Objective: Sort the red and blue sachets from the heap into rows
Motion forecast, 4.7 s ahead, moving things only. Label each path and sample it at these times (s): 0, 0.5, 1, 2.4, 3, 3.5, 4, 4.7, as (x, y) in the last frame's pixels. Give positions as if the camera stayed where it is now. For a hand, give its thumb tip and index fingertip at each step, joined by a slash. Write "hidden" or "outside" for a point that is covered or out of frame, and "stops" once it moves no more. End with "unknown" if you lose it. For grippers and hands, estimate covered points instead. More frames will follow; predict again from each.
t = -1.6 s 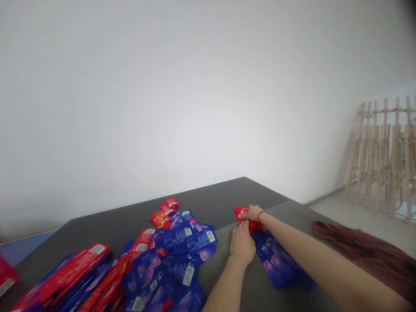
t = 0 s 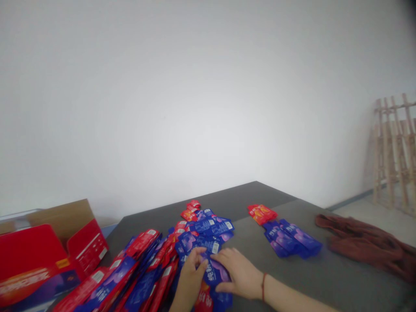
blue sachet: (218, 276) (224, 271) (228, 278) (287, 236) (289, 235) (290, 242) stops
bunch of blue sachets: (291, 239) (291, 239) (291, 239) (291, 239) (296, 234) (300, 239) (300, 240) (299, 243)
right hand: (217, 283)/(211, 261) (222, 255)/(231, 267) (228, 270)/(226, 269) (284, 229)/(290, 226) (289, 236)/(295, 231) (301, 231)/(303, 232) (297, 229)/(301, 229) (301, 237)/(299, 239)

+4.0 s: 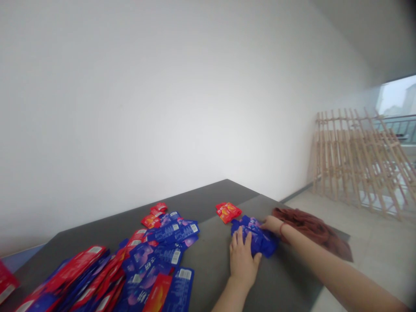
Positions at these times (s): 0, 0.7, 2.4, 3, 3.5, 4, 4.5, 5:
bunch of blue sachets: (259, 237) (258, 239) (259, 231) (260, 233) (263, 235) (258, 230) (254, 229) (249, 228)
left hand: (259, 257)/(250, 234) (270, 266)/(255, 239) (267, 254)/(255, 228) (284, 261)/(265, 226) (291, 267)/(265, 228) (282, 258)/(264, 226) (258, 251)/(241, 226) (263, 256)/(240, 230)
right hand: (258, 225)/(262, 224) (261, 232)/(259, 234) (248, 217)/(248, 216) (256, 223)/(256, 225) (266, 229)/(265, 234) (262, 222)/(260, 229) (251, 227)/(256, 226) (249, 232)/(252, 222)

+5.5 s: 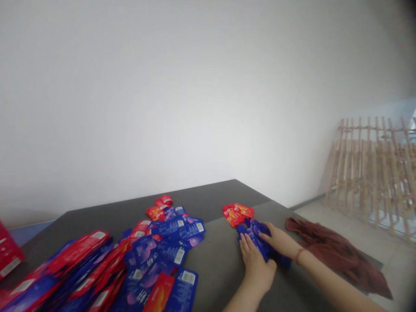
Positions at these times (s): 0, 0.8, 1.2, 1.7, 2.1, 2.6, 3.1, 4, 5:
left hand: (269, 266)/(246, 237) (262, 261)/(250, 230) (265, 266)/(255, 231) (264, 266)/(250, 230) (269, 260)/(259, 232) (266, 259)/(260, 237) (272, 264)/(257, 232) (273, 262)/(253, 234) (264, 264)/(249, 234)
right hand: (260, 234)/(261, 225) (266, 241)/(258, 223) (270, 242)/(263, 229) (268, 228)/(267, 237) (264, 232)/(261, 222) (264, 236)/(260, 221) (277, 231)/(268, 223) (266, 236)/(262, 221) (260, 243)/(258, 242)

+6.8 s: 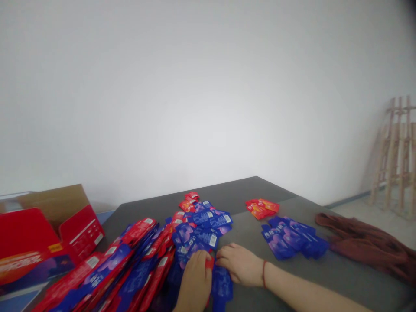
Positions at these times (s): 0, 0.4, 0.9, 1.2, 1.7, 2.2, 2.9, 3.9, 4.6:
blue sachet: (222, 284) (219, 271) (224, 281) (229, 278) (229, 274) (251, 255) (275, 242) (279, 237) (277, 238)
red sachet: (205, 275) (206, 278) (205, 293) (206, 295) (206, 293) (197, 275) (202, 262) stops
left hand: (205, 266)/(213, 262) (205, 262)/(213, 255) (216, 254)/(215, 261) (211, 259)/(210, 262) (208, 259)/(216, 262) (218, 268)/(224, 255) (278, 280)/(266, 246) (286, 256)/(285, 229) (282, 255)/(279, 227)
right hand: (227, 277)/(216, 268) (228, 269)/(222, 269) (224, 302)/(219, 286) (233, 284)/(232, 278) (236, 267)/(229, 262) (256, 245)/(250, 244) (280, 241)/(279, 236) (308, 243)/(306, 236) (292, 234)/(283, 234)

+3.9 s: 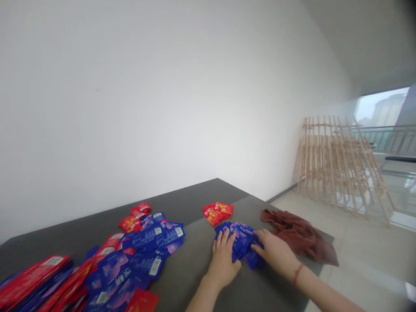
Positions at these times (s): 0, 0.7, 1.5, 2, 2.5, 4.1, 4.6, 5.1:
left hand: (236, 264)/(235, 234) (232, 264)/(231, 232) (235, 261)/(235, 234) (242, 268)/(240, 240) (241, 265)/(238, 238) (244, 266)/(238, 238) (248, 271)/(238, 238) (250, 269)/(238, 239)
right hand: (254, 245)/(253, 237) (241, 238)/(234, 239) unknown

